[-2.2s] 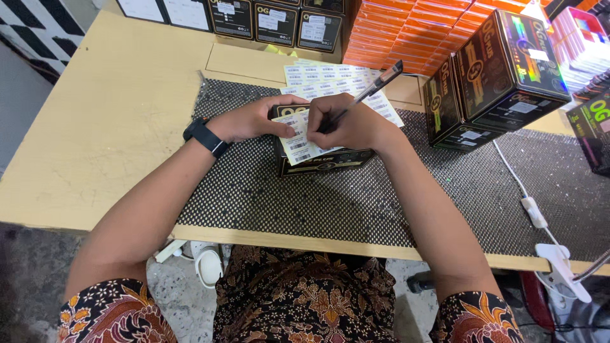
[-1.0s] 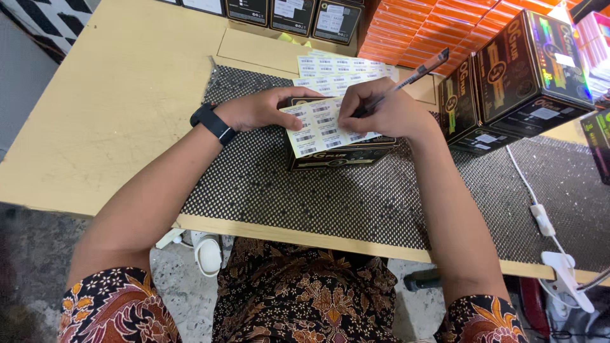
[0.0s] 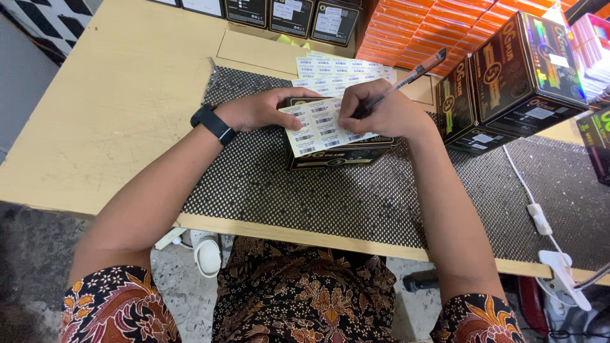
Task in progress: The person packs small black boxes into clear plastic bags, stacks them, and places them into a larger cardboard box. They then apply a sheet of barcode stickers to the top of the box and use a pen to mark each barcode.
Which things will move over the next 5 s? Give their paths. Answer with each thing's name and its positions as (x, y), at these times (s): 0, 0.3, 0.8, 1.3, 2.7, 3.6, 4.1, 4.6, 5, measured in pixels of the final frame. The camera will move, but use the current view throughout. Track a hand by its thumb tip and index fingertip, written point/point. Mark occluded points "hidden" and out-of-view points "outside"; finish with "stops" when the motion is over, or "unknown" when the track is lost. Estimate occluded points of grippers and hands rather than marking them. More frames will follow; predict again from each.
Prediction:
barcode sticker sheet: (341, 119) (342, 120) (335, 122) (327, 123) (328, 123) (319, 127) (304, 128) stops
black pen: (399, 85) (399, 84) (394, 85) (408, 76) (401, 79) (398, 81) (409, 76) (401, 81) (400, 80)
left hand: (301, 132)/(321, 105) (301, 132)/(321, 105) (302, 119)/(321, 105) (298, 124)/(321, 102) (294, 127)/(317, 103) (289, 103)/(319, 102) (286, 126)/(316, 103) (293, 118)/(319, 103) (297, 121)/(318, 104)

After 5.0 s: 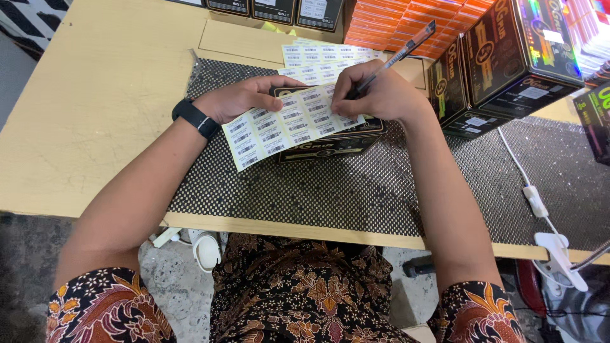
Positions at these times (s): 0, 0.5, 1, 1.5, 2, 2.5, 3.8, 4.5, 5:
barcode sticker sheet: (291, 121) (290, 120) (291, 119) (289, 121) (283, 124) (284, 124) (284, 124) (319, 108) (335, 97)
black pen: (388, 64) (386, 65) (388, 65) (387, 64) (403, 56) (398, 59) (400, 58) (384, 60) (366, 78)
left hand: (284, 111)/(306, 92) (282, 111)/(303, 91) (284, 112)/(305, 91) (283, 112)/(303, 92) (284, 114)/(306, 92) (284, 113)/(306, 91) (282, 119)/(303, 95) (286, 94)/(307, 93) (300, 122)/(311, 89)
right hand: (333, 115)/(337, 111) (332, 115)/(338, 113) (333, 114)/(339, 110) (332, 116)/(337, 112) (349, 109)/(352, 104) (346, 111)/(353, 109) (348, 113)/(348, 107) (332, 111)/(332, 110) (305, 122)/(307, 114)

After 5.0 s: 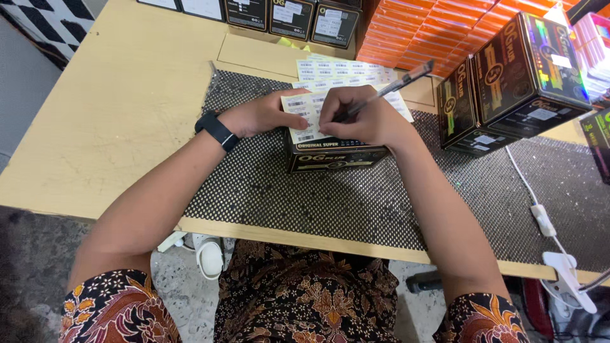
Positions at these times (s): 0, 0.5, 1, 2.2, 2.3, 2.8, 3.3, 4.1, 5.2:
black pen: (379, 94) (373, 94) (374, 97) (390, 84) (397, 79) (395, 84) (396, 85) (397, 86) (417, 77)
right hand: (319, 134)/(321, 127) (316, 136)/(318, 130) (316, 138)/(319, 131) (333, 130)/(337, 124) (343, 130)/(345, 124) (340, 131)/(343, 123) (342, 132)/(344, 125) (343, 132)/(343, 126) (366, 126)/(368, 122)

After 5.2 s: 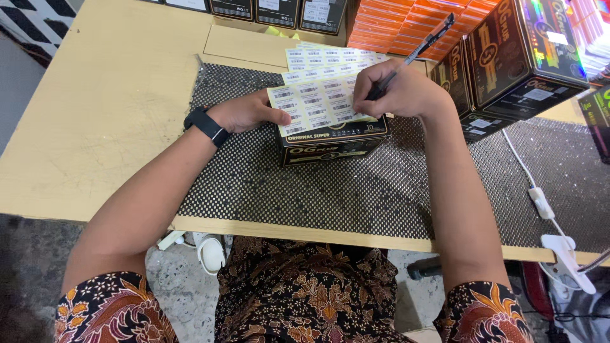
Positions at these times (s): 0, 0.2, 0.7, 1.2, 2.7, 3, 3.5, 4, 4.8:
barcode sticker sheet: (333, 101) (332, 100) (332, 102) (332, 100) (297, 122) (297, 122) (297, 122) (296, 122) (288, 122)
black pen: (407, 61) (407, 59) (407, 59) (407, 58) (378, 77) (378, 77) (376, 79) (377, 79) (398, 63)
left hand: (291, 125)/(311, 100) (291, 125)/(312, 100) (290, 125)/(311, 99) (289, 123)/(309, 100) (280, 120)/(301, 97) stops
right hand: (357, 114)/(359, 111) (358, 114)/(358, 110) (357, 112)/(359, 108) (360, 114)/(362, 110) (325, 134)/(327, 126) (324, 134)/(326, 126) (324, 136)/(325, 128) (325, 136)/(327, 129) (346, 127)/(347, 119)

